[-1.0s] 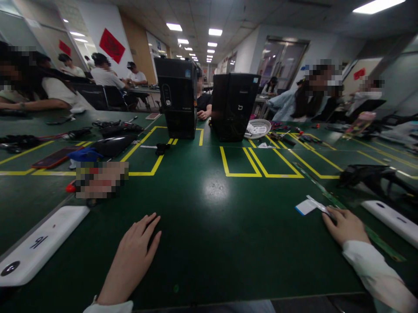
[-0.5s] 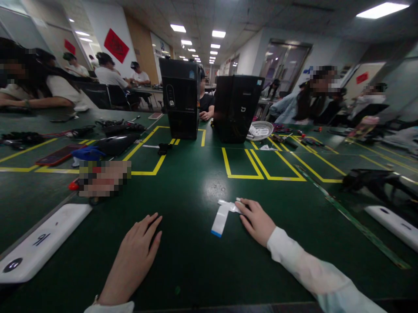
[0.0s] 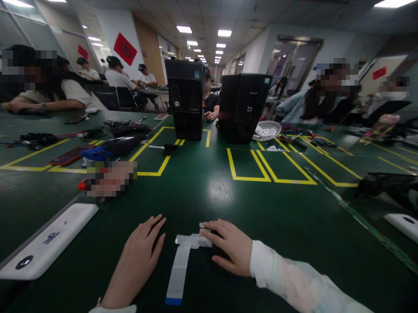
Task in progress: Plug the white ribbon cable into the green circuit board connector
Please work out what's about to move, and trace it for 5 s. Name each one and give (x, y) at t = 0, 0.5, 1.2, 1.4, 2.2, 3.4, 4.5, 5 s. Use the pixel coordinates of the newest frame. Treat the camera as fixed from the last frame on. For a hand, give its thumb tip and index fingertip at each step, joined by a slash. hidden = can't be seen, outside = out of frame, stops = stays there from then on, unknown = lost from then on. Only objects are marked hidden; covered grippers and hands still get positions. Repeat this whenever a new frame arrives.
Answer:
white ribbon cable with blue tip: (182, 254) (182, 253) (182, 253) (182, 253) (182, 253) (182, 253) (204, 241) (218, 223)
long green circuit board: (347, 208) (347, 208) (339, 210) (319, 208) (286, 203) (197, 201) stops
left hand: (164, 236)/(165, 219) (164, 237)/(164, 219) (164, 238)/(163, 219) (163, 238)/(162, 220) (163, 237)/(163, 220) (165, 236)/(165, 218) (198, 252)/(212, 236) (226, 248)/(226, 225)
right hand: (214, 262)/(201, 233) (281, 189)/(285, 181) (313, 203)/(319, 197) (307, 216)/(305, 202) (321, 215)/(319, 207) (226, 212)/(231, 200) (232, 220)/(225, 208) (232, 221)/(226, 207)

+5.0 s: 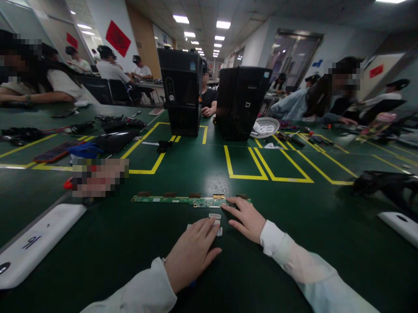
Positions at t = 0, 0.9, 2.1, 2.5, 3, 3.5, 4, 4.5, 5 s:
left hand: (221, 250)/(222, 225) (226, 244)/(222, 220) (227, 242)/(221, 217) (228, 246)/(221, 217) (223, 243)/(223, 217) (221, 239)/(221, 218) (224, 249)/(223, 222) (217, 247)/(224, 222) (220, 244)/(225, 222)
right hand: (229, 221)/(222, 206) (228, 220)/(222, 206) (228, 222)/(221, 207) (227, 226)/(221, 207) (227, 227)/(221, 206) stops

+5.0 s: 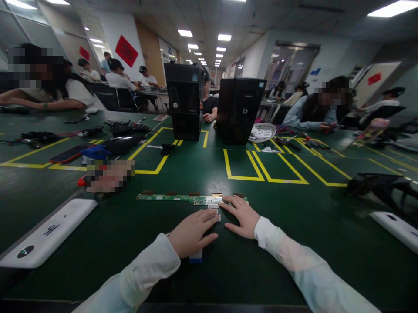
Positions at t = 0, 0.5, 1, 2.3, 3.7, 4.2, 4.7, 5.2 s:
white ribbon cable with blue tip: (214, 213) (197, 228) (200, 229) (313, 216) (272, 202) (187, 228) (169, 245) (169, 245)
long green circuit board: (193, 199) (192, 200) (191, 201) (333, 215) (331, 205) (331, 205) (331, 205) (337, 207)
left hand: (217, 237)/(222, 217) (159, 244)/(165, 222) (152, 228)/(153, 212) stops
right hand: (225, 225)/(219, 204) (223, 225)/(215, 208) (220, 231)/(213, 212) (338, 238)/(337, 229) (286, 205)/(284, 198) (207, 226)/(200, 212) (195, 243)/(187, 221) (296, 191)/(307, 188)

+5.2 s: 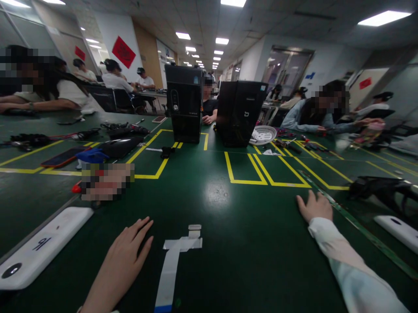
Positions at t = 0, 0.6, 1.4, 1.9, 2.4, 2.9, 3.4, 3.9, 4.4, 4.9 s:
white ribbon cable with blue tip: (172, 256) (172, 256) (172, 256) (172, 256) (172, 256) (172, 256) (172, 256) (202, 237) (208, 231) (209, 231)
long green circuit board: (344, 213) (334, 215) (298, 210) (240, 199) (197, 210) (194, 209) (196, 210) (199, 211) (199, 208) (199, 208)
left hand: (151, 240)/(150, 221) (151, 240)/(150, 221) (152, 240)/(152, 221) (151, 240)/(151, 221) (152, 239)/(151, 222) (152, 240)/(151, 222) (158, 244)/(164, 225) (200, 258)/(209, 234) (234, 270)/(223, 228) (237, 268)/(224, 229)
right hand: (299, 195)/(310, 192) (307, 209)/(314, 204) (328, 232)/(333, 224) (273, 218)/(269, 202) (236, 226)/(233, 210) (230, 229)/(223, 215) (230, 223)/(224, 211) (228, 227)/(223, 213) stops

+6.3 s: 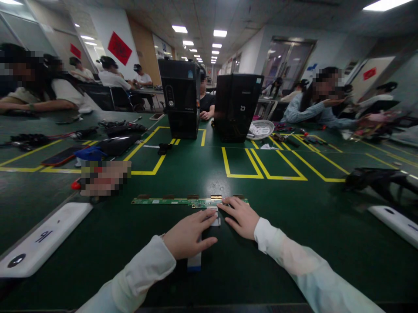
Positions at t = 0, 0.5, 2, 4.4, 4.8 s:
white ribbon cable with blue tip: (197, 239) (197, 240) (208, 239) (308, 194) (309, 197)
long green circuit board: (190, 203) (190, 202) (199, 204) (332, 198) (332, 198)
left hand: (217, 242)/(219, 217) (213, 232)/(217, 212) (153, 233)/(154, 216) stops
right hand: (226, 218)/(217, 205) (227, 216)/(217, 206) (228, 235)/(219, 220) (324, 202)/(329, 203) (324, 205)/(330, 204)

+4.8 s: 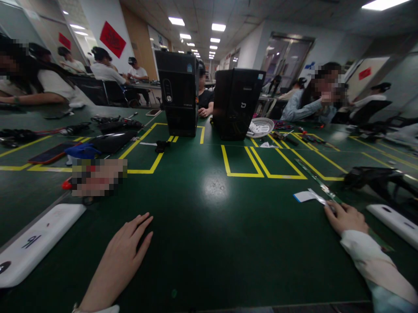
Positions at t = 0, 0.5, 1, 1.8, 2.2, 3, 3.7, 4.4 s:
white ribbon cable with blue tip: (308, 196) (272, 199) (202, 219) (185, 240) stops
long green circuit board: (334, 198) (334, 198) (334, 198) (334, 198) (331, 194) (318, 209) (292, 202) (196, 199)
right hand: (323, 203)/(328, 203) (290, 205)/(284, 196) (220, 214)/(213, 204) (250, 194)/(247, 183) (318, 194)/(328, 193) (323, 229)/(322, 216) (328, 221)/(331, 214) (233, 207)/(235, 194)

